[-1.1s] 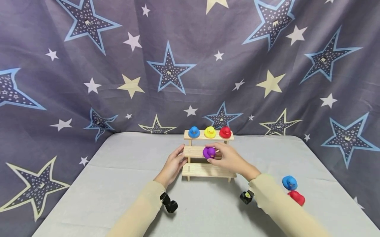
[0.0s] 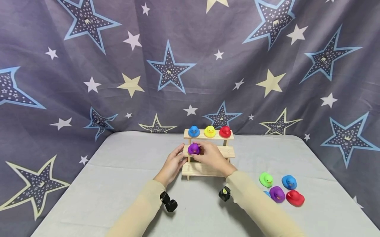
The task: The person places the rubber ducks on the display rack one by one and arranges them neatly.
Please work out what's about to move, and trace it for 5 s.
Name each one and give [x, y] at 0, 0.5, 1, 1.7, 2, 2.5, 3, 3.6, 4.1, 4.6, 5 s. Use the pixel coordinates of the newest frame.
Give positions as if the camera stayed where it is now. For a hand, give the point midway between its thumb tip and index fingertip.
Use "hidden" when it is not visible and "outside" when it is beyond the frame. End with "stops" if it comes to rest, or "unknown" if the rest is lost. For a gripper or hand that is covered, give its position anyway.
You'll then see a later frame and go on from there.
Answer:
right hand: [189, 148] [187, 148] [187, 148] [193, 150] [198, 152] [211, 153] [227, 154] [242, 161] [251, 171] [256, 178] [257, 179]

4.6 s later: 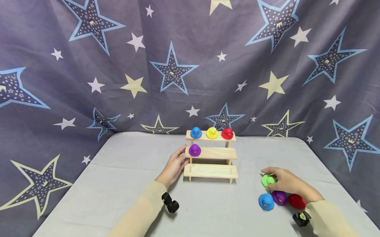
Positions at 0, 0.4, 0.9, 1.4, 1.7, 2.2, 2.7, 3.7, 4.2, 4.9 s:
green rubber duck: [268, 180] [269, 181] [268, 178] [261, 169] [254, 165] [237, 159] [221, 155] [212, 151] stops
right hand: [259, 180] [259, 181] [259, 178] [252, 169] [245, 164] [230, 158] [215, 154] [207, 150] stops

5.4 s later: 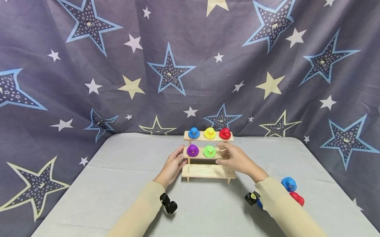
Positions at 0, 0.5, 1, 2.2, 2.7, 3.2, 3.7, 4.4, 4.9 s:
blue rubber duck: [259, 205] [259, 205] [259, 205] [259, 205] [263, 200] [262, 198] [257, 187] [243, 169] [233, 157]
right hand: [213, 153] [225, 159] [237, 167] [252, 200] [254, 202] [253, 200] [247, 189] [234, 170] [226, 158]

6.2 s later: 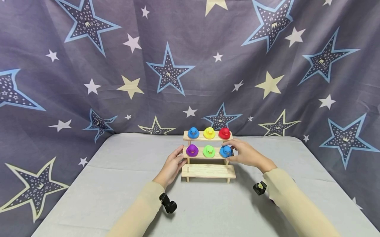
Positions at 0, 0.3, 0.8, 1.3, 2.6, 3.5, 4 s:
right hand: [220, 151] [221, 151] [231, 153] [246, 160] [274, 180] [279, 182] [275, 179]

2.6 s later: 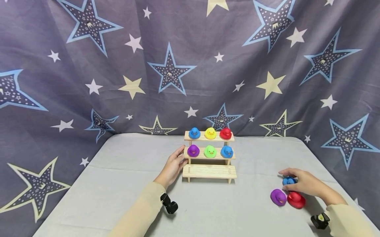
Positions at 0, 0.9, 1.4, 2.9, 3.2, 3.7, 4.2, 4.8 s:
blue rubber duck: [289, 182] [290, 182] [287, 179] [239, 169] [226, 171] [206, 170] [195, 170] [192, 170]
right hand: [276, 180] [280, 182] [276, 179] [230, 169] [217, 171] [199, 170] [188, 169] [185, 169]

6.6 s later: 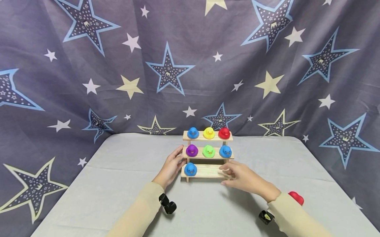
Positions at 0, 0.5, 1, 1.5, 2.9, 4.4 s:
purple rubber duck: [277, 197] [277, 197] [277, 197] [277, 197] [276, 193] [241, 177]
right hand: [217, 175] [236, 178] [251, 184] [261, 195] [265, 196] [232, 179]

